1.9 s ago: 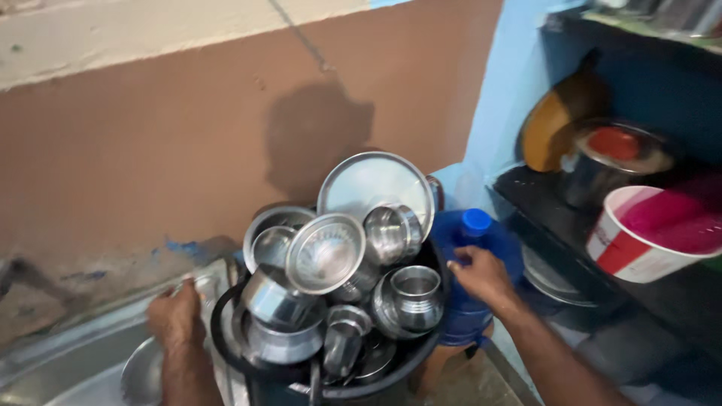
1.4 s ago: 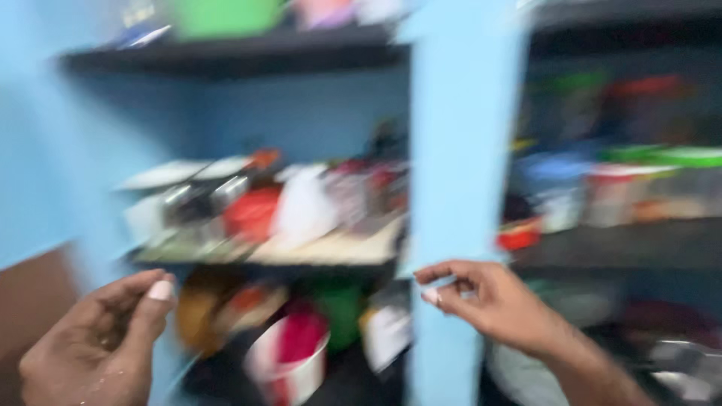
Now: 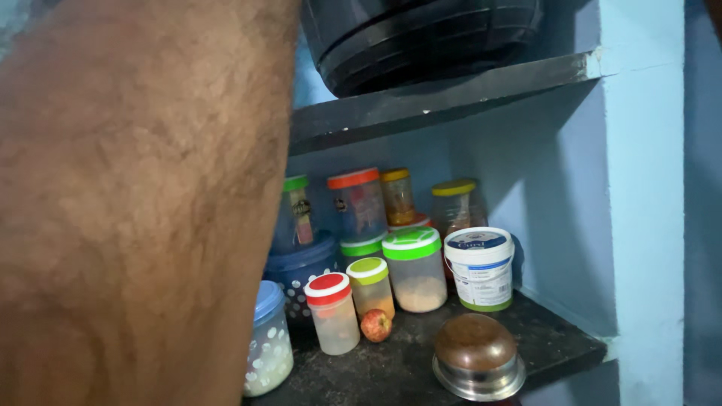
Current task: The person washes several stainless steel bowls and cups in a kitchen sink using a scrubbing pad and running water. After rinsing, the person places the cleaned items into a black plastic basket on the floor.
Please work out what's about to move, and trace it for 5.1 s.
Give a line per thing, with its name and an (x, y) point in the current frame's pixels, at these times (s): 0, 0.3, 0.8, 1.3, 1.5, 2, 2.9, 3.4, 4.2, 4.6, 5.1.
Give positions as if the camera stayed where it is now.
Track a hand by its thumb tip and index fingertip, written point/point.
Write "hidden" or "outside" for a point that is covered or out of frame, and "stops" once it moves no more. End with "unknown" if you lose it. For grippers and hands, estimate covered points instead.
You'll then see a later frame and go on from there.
deep black plastic tub: (420, 39) (419, 2) outside outside outside outside outside outside stops
left hand: (386, 36)/(367, 22) (397, 33)/(380, 24) (375, 19)/(357, 26) outside unknown
right hand: (459, 19)/outside (485, 11)/outside outside unknown

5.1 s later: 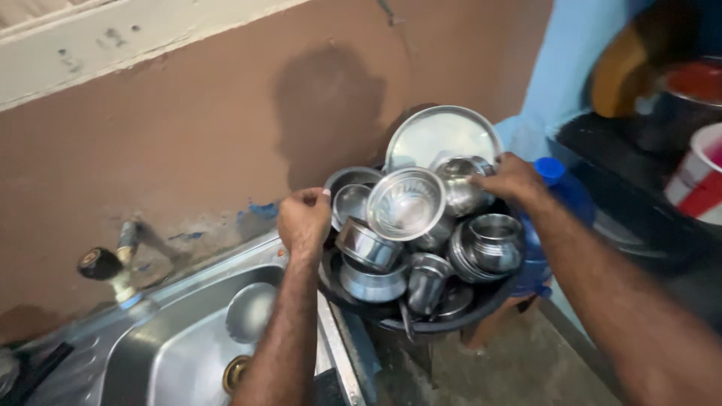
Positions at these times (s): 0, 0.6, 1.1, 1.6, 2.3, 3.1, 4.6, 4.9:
round steel container: (463, 186) (507, 140) (472, 182) (553, 223) outside (242, 303) outside outside
round steel container: (368, 245) (368, 245) (364, 233) (460, 250) (596, 368) (203, 368) outside outside
left hand: (325, 191)/(319, 193) (342, 179)/(333, 180) (367, 241)/(364, 225) (431, 290)/(435, 280) (559, 386)/(556, 374) (187, 385)/(196, 379) outside outside
right hand: (470, 179)/(500, 158) (521, 127)/(539, 124) (497, 162)/(495, 170) (591, 222)/(575, 222) outside (236, 334)/(222, 305) outside outside

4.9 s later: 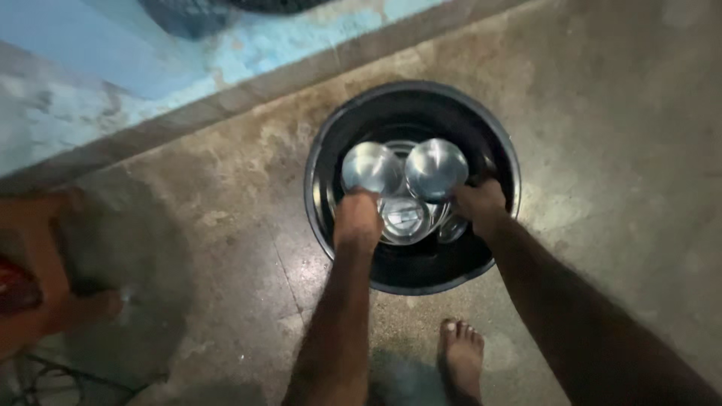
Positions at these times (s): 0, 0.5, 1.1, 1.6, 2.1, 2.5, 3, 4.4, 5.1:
round steel container: (435, 169) (429, 176) (316, 218) stops
round steel container: (371, 170) (371, 182) (358, 324) stops
left hand: (371, 212)/(378, 201) (377, 219)/(381, 198) (321, 270)/(324, 259) (247, 383)/(254, 372) outside unknown
right hand: (453, 190)/(457, 190) (446, 198)/(452, 182) (418, 216)/(419, 208) (363, 313)/(356, 282) outside outside outside outside/(585, 356) (701, 284)/(684, 254)

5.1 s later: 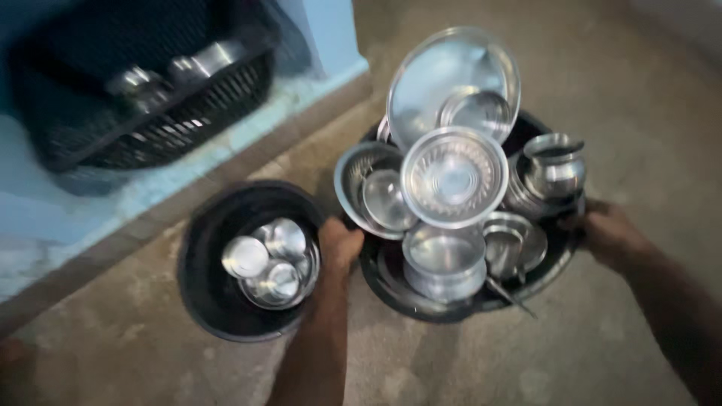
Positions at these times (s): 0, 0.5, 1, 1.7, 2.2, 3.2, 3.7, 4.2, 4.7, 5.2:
black basin of steel dishes: (465, 226) (468, 227) (442, 225) (446, 218) stops
fluted steel bowl: (453, 176) (453, 176) (453, 176) (453, 176) (459, 201) (388, 191) (383, 189) (383, 171) (376, 172) (374, 179)
small rounded steel cup: (553, 165) (553, 165) (553, 165) (553, 165) (553, 165) (508, 191) (489, 163) (492, 179) stops
shallow round steel lid: (474, 115) (474, 115) (474, 115) (474, 115) (474, 115) (474, 115) (474, 115) (474, 115) (474, 115) (460, 162)
left hand: (357, 229)/(343, 232) (374, 228)/(364, 226) (372, 218)/(363, 216) (402, 200)/(388, 196) (403, 209)/(400, 199) (359, 197)/(348, 200) (365, 192)/(346, 201) (371, 179)/(355, 166) (371, 189)/(358, 186) (362, 189)/(356, 182)
right hand: (563, 223)/(554, 211) (542, 236)/(538, 227) (511, 238)/(511, 231) (486, 195)/(496, 182) (480, 211)/(480, 208) (486, 204)/(500, 188) (483, 175)/(484, 169) (503, 196)/(508, 171) (508, 210)/(512, 198) (470, 162)/(472, 154)

